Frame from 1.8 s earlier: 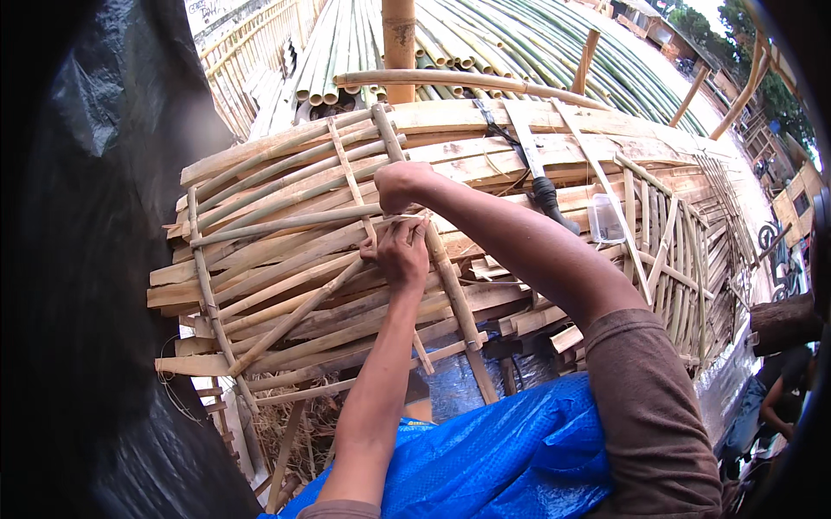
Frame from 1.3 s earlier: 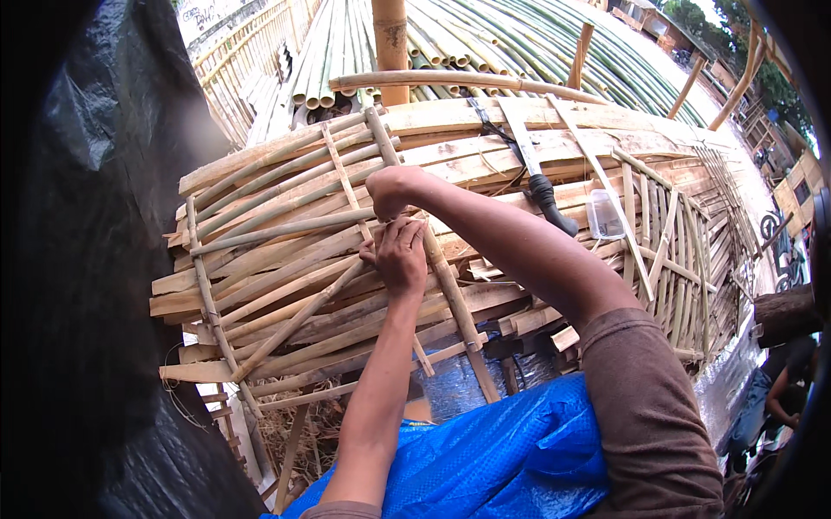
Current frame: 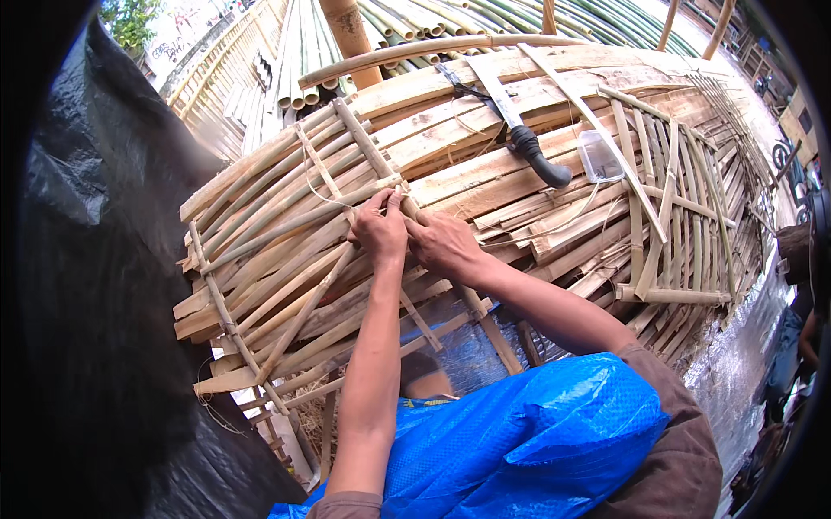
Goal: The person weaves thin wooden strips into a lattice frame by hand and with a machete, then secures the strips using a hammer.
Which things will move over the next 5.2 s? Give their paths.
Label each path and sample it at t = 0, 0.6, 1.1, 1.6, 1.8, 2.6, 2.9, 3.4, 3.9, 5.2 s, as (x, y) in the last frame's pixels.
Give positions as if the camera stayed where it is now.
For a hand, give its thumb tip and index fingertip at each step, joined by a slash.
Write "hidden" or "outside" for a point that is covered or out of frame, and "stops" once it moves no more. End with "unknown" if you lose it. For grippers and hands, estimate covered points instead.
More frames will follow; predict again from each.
thin pale bamboo shaving strip: (316, 192) (324, 188) (328, 174) (337, 173) (339, 170) (332, 182) (331, 185) (345, 178) (319, 236) (463, 273)
left hand: (397, 190)/(390, 190) (395, 191)/(390, 190) (391, 191)/(388, 189) (401, 193)/(396, 186) (402, 194)/(399, 187) (403, 192)/(399, 187) (405, 193)/(401, 188) (403, 193)/(400, 191) (404, 195)/(399, 189) (515, 255)/(521, 249)
right hand: (412, 239)/(401, 215) (401, 228)/(401, 225) (400, 220)/(396, 215) (411, 227)/(403, 220) (413, 226)/(403, 218) (418, 225)/(407, 224) (420, 236)/(408, 228) (418, 246)/(410, 231) (419, 257)/(406, 230) (440, 250)/(447, 217)

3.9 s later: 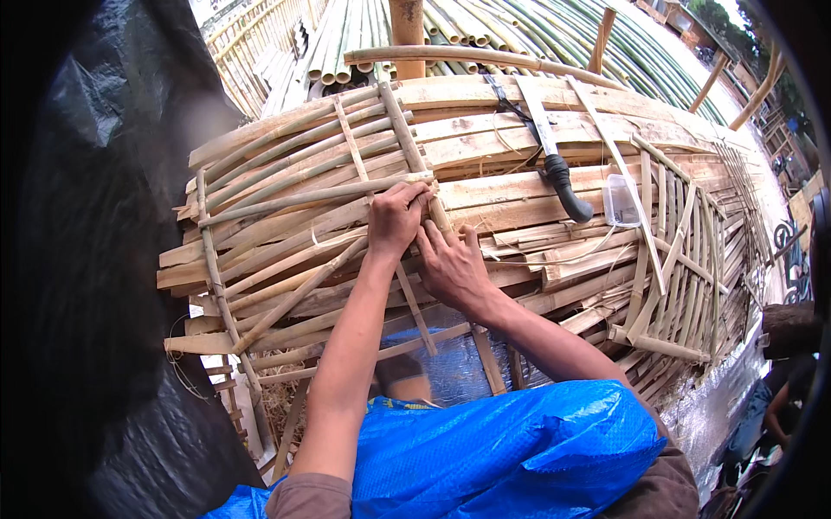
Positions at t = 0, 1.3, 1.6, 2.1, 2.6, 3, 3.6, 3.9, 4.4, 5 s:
thin pale bamboo shaving strip: (340, 214) (477, 285) (460, 270) (503, 201) (521, 260) stops
small metal nail: hidden hidden hidden hidden hidden hidden hidden hidden (591, 165) (438, 184)
left hand: (430, 194)/(427, 187) (531, 277)/(540, 273) (487, 278)/(491, 267) (428, 240)/(426, 224) (402, 236)/(400, 224) (392, 235)/(391, 223) (382, 238)/(382, 226) (381, 237)/(380, 224) (377, 234)/(375, 223) (406, 249)/(398, 229)
right hand: (430, 259)/(424, 229) (453, 256)/(466, 225) (500, 287)/(491, 266) (525, 189)/(528, 195) (627, 212)/(624, 206) (625, 213)/(622, 208) (624, 214)/(620, 203) (622, 212)/(623, 202) (587, 167)/(590, 166) (442, 180)/(445, 180)

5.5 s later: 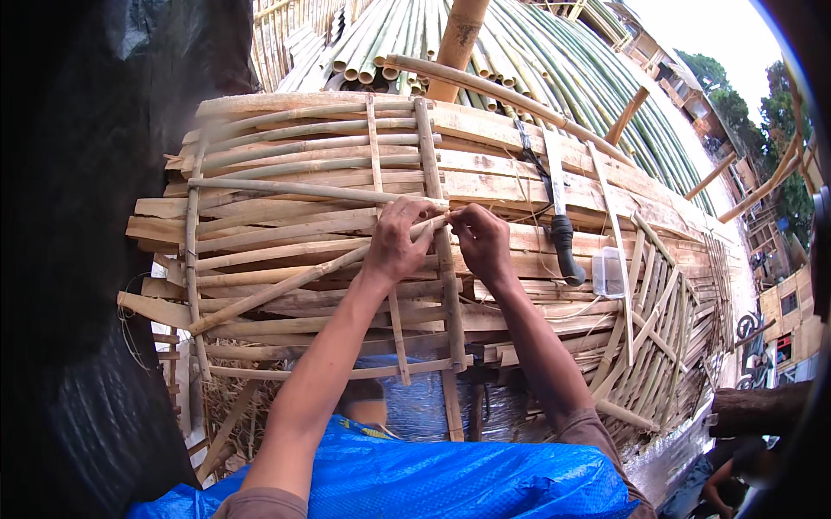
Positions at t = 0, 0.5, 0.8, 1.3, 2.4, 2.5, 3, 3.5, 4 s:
hammer with dark metal head: (476, 407) (476, 407) (476, 407) (476, 407) (504, 417) (528, 387) (500, 214) (481, 224) (475, 236)
left hand: (429, 226)/(432, 208) (443, 224)/(442, 200) (444, 221)/(443, 194) (446, 220)/(443, 208) (449, 218)/(436, 193) (446, 218)/(433, 193) (446, 219)/(437, 192) (446, 219)/(437, 188) (446, 219)/(436, 177)
right hand: (455, 219)/(455, 218) (450, 216)/(453, 217) (450, 219)/(452, 217) (530, 252)/(532, 242) (510, 439)/(513, 428) (526, 411)/(523, 401) (496, 237)/(497, 254) (478, 246)/(478, 259) (472, 250)/(476, 264)

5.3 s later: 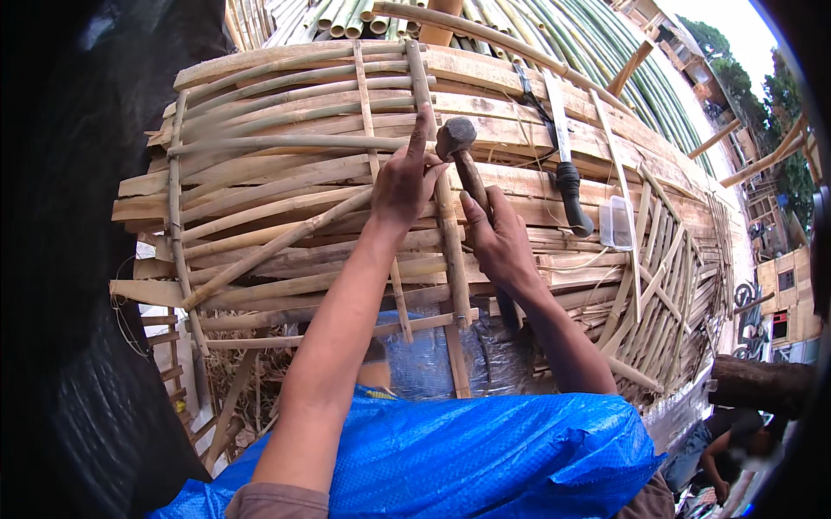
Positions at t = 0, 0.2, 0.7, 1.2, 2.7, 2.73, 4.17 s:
hammer with dark metal head: (469, 175) (487, 147) (471, 175) (469, 178) (497, 142) (496, 149) (507, 141)
left hand: (444, 167)/(420, 105) (442, 167)/(416, 105) (443, 168)/(419, 106) (445, 164)/(417, 104) (444, 162)/(404, 108) (445, 163)/(404, 109) (406, 150)/(411, 116)
right hand: (467, 196)/(477, 208) (483, 183)/(487, 199) (469, 200)/(476, 213) (469, 197)/(480, 210) (496, 175)/(499, 198) (496, 178)/(499, 200) (503, 168)/(502, 196)

